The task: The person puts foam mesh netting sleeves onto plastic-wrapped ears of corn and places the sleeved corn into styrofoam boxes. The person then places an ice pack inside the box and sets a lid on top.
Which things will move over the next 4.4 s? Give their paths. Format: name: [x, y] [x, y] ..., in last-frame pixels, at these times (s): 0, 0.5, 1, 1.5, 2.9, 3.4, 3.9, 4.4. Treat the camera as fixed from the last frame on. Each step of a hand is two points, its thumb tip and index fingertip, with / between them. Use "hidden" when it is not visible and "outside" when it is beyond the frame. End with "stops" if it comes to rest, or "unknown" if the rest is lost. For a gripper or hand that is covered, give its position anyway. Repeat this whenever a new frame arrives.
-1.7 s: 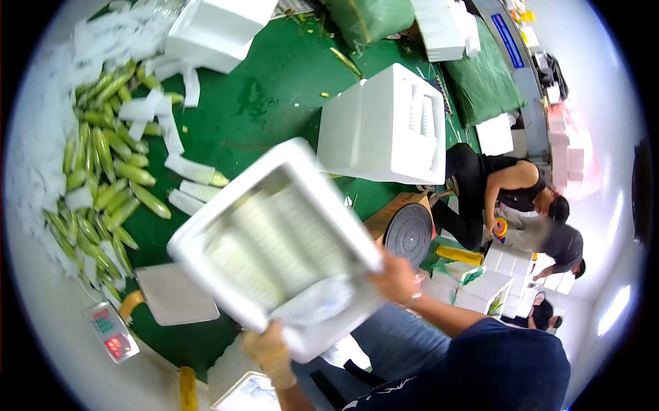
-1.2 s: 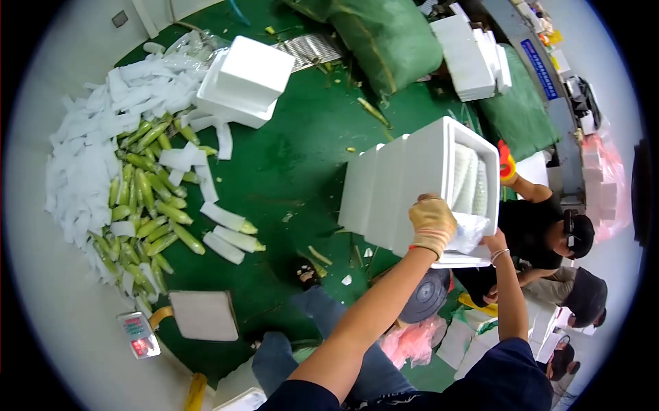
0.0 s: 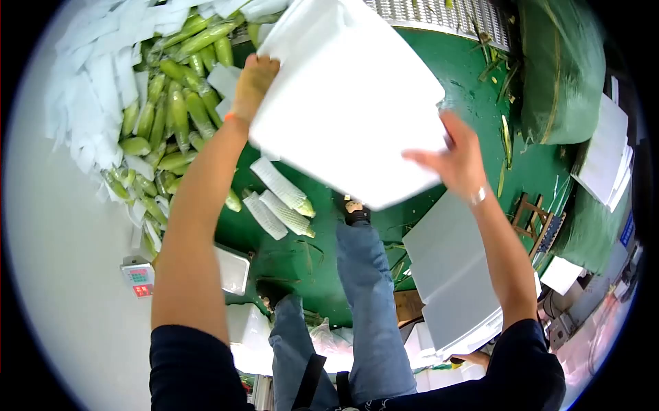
empty white styrofoam box: [345, 105] [323, 258] [315, 249] [218, 287] [210, 279] stops
empty white styrofoam box: hidden [224, 112] [217, 135] stops
corn in white mesh sleeve: [265, 216] [265, 216] [265, 216] [265, 216] [259, 209] [276, 222] [295, 205] [285, 204]
corn in white mesh sleeve: [286, 214] [286, 214] [286, 214] [286, 214] [286, 214] [297, 201] [326, 176] [319, 179]
corn in white mesh sleeve: [282, 186] [282, 186] [282, 186] [282, 186] [309, 204] [324, 188] [338, 173] [339, 176]
left hand: [272, 85]/[275, 72] [165, 177]/[163, 159] [233, 324]/[230, 320] [222, 324]/[220, 321] [272, 213]/[256, 214] [287, 228]/[290, 220] [304, 212]/[292, 194] [245, 187]/[247, 182]
right hand: [406, 158]/[431, 131] [346, 356]/[361, 356] [325, 309]/[324, 306] [246, 324]/[239, 320] [302, 198]/[307, 186] [299, 222]/[304, 200] [337, 186]/[350, 160] [265, 153]/[255, 150]

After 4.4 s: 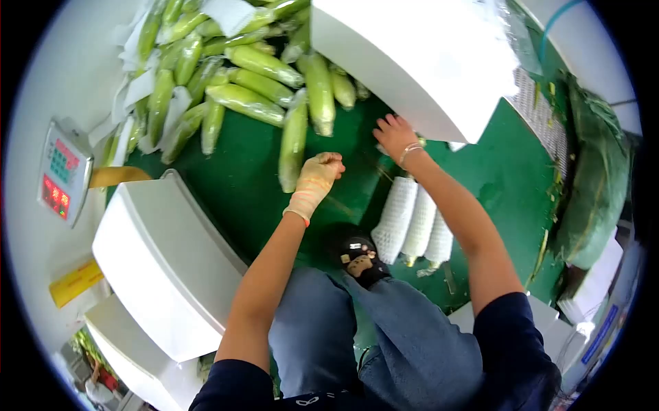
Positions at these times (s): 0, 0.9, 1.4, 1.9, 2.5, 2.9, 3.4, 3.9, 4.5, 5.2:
empty white styrofoam box: [412, 62] [412, 62] [412, 62] [412, 62] [510, 223] stops
plastic-wrapped ear of corn: [293, 142] [293, 142] [329, 195] [345, 161] [355, 187] [348, 183] stops
white foam mesh sleeve: [387, 147] [284, 137] [310, 200] [346, 161] [356, 187] [348, 183] stops
plastic-wrapped ear of corn: [320, 92] [320, 92] [320, 92] [320, 92] [320, 92] [320, 92] [320, 92] [320, 92] [320, 92] [316, 159]
white foam mesh sleeve: hidden hidden hidden hidden [471, 124] [477, 112] [347, 140] [305, 92] [321, 118] [312, 160]
left hand: [339, 163]/[341, 159] [266, 141]/[268, 136] [321, 190]/[327, 185] [335, 164]/[336, 141] [354, 202]/[330, 181] [339, 159]/[330, 150] [331, 100]/[335, 101] [301, 99]/[296, 93] [308, 79]/[299, 80] [326, 139]/[333, 127]
right hand: [385, 142]/[377, 131] [320, 136]/[311, 145] [345, 174]/[346, 187] [361, 162]/[363, 137] [496, 243]/[518, 235] [451, 133]/[445, 124] [339, 100]/[342, 97] [342, 88]/[335, 92] [339, 107]/[339, 107] [344, 129]/[335, 131]

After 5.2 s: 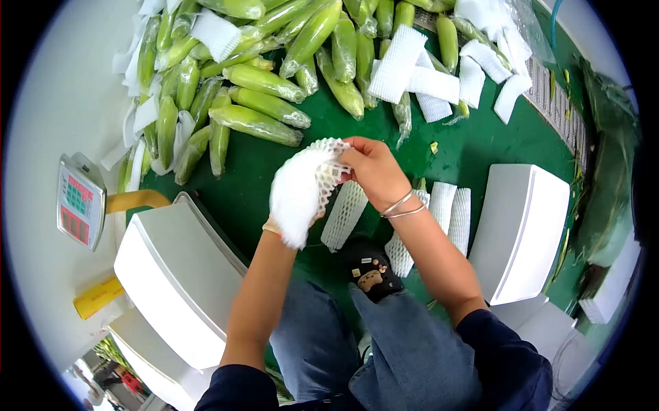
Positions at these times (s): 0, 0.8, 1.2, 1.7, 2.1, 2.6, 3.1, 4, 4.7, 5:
plastic-wrapped ear of corn: [314, 185] [335, 139] [323, 154] [312, 195] stops
white foam mesh sleeve: [306, 191] [335, 139] [323, 153] [312, 195] stops
plastic-wrapped ear of corn: [341, 85] [341, 85] [341, 85] [341, 85] [341, 85] [341, 85] [341, 85] [327, 116] [363, 225] [368, 243]
white foam mesh sleeve: [396, 64] [396, 64] [396, 64] [385, 178] [368, 138] [293, 139] [330, 115] [327, 116] [363, 225] [368, 243]
white foam mesh sleeve: [432, 83] [432, 83] [432, 83] [432, 83] [432, 83] [432, 83] [432, 83] [432, 83] [415, 155] [400, 155]
left hand: [323, 163]/[332, 149] [308, 109]/[310, 117] [332, 163]/[318, 141] [337, 132]/[337, 123] [358, 83]/[354, 76] [341, 126]/[335, 111] [332, 86]/[324, 85] [314, 120]/[310, 119] [358, 229]/[344, 203] [399, 106]/[401, 94]
right hand: [340, 153]/[332, 154] [347, 123]/[354, 131] [361, 105]/[355, 97] [389, 130]/[390, 123] [356, 92]/[359, 85] [341, 95]/[345, 109] [364, 74]/[355, 82] [345, 119]/[348, 130] [429, 109]/[430, 93] [401, 108]/[398, 108]

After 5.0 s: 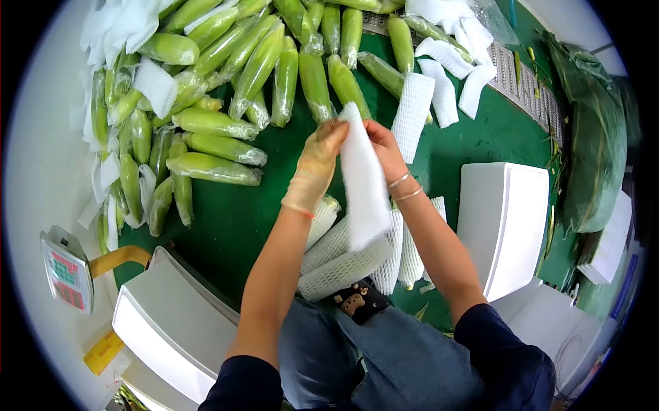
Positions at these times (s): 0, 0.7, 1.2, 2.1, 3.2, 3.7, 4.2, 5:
plastic-wrapped ear of corn: [348, 87] [342, 163] [355, 132] [321, 171] stops
white foam mesh sleeve: [364, 177] [330, 215] [355, 134] [319, 171] stops
plastic-wrapped ear of corn: [214, 170] [214, 170] [214, 170] [214, 170] [245, 199] [198, 221] [178, 271] [178, 271]
white foam mesh sleeve: [412, 115] [412, 115] [412, 115] [242, 212] [224, 210] [180, 228] [178, 271] [178, 271]
white foam mesh sleeve: [155, 87] [155, 87] [155, 87] [155, 87] [155, 87] [147, 86] [200, 182] [301, 232]
left hand: [351, 137]/[352, 121] [341, 154]/[363, 150] [316, 122]/[316, 127] [232, 178]/[237, 172] [219, 190]/[225, 188] [245, 203]/[226, 206] [225, 197]/[226, 191] [238, 199]/[245, 192]
right hand: [355, 134]/[352, 135] [364, 158]/[376, 169] [350, 138]/[343, 144] [242, 173]/[249, 169] [258, 167]/[265, 169] [169, 96]/[145, 96] [218, 165]/[218, 156] [246, 182]/[257, 195]

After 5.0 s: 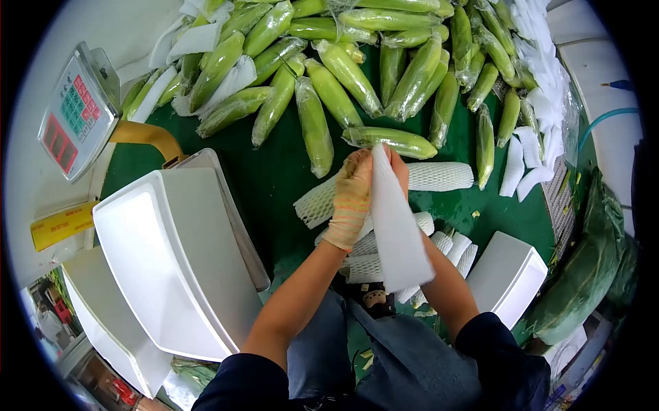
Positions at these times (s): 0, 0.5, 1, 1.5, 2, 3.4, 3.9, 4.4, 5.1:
plastic-wrapped ear of corn: [314, 125] [314, 125] [325, 187] [301, 135] [300, 139] [332, 178] stops
white foam mesh sleeve: [397, 218] [293, 131] [291, 199] [304, 135] [303, 140] [332, 178] stops
plastic-wrapped ear of corn: [348, 77] [348, 77] [348, 77] [348, 77] [348, 77] [348, 77] [374, 105] [374, 176] [426, 179]
white foam mesh sleeve: hidden hidden hidden hidden outside [404, 107] [382, 78] [378, 193] [427, 176]
left hand: [369, 157]/[378, 156] [301, 131]/[298, 126] [333, 193]/[325, 179] [280, 137]/[296, 136] [321, 162]/[284, 136] [369, 90]/[353, 97] [372, 94]/[359, 91] [359, 141]/[355, 145] [313, 124]/[297, 117]
right hand: [380, 147]/[373, 163] [341, 122]/[325, 122] [339, 167]/[348, 175] [319, 159]/[326, 175] outside [380, 110]/[382, 103] [383, 59]/[379, 70] [376, 144]/[373, 147] [402, 214]/[410, 172]

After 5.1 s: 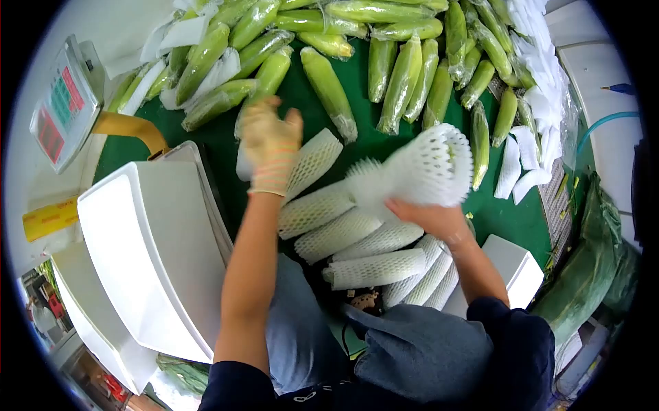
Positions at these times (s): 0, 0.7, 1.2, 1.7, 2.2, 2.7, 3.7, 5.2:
plastic-wrapped ear of corn: [412, 175] [373, 196] [388, 199] [479, 236] stops
white foam mesh sleeve: [414, 172] [369, 195] [385, 196] [479, 236] stops
plastic-wrapped ear of corn: [377, 137] [373, 133] [381, 146] [381, 146] [392, 144] [370, 74] [369, 86] [369, 86]
plastic-wrapped ear of corn: [328, 92] [328, 92] [328, 92] [328, 92] [328, 92] [328, 92] [328, 92] [334, 155]
white foam mesh sleeve: [245, 162] [285, 144] [309, 134] [386, 167] [438, 189] [441, 175] [358, 126] [328, 156]
left hand: [295, 117]/[278, 110] [283, 138]/[275, 133] [306, 124]/[304, 126] [379, 162]/[381, 159] [371, 147]/[373, 132] [381, 91]/[346, 61] [326, 116]/[317, 110] [322, 171]/[311, 135]
right hand: [383, 212]/[394, 167] [368, 149]/[376, 124] [400, 244]/[418, 208] [395, 177]/[419, 138] [432, 178]/[423, 169] [418, 149]/[430, 134] [339, 122]/[342, 115] [476, 248]/[472, 241]

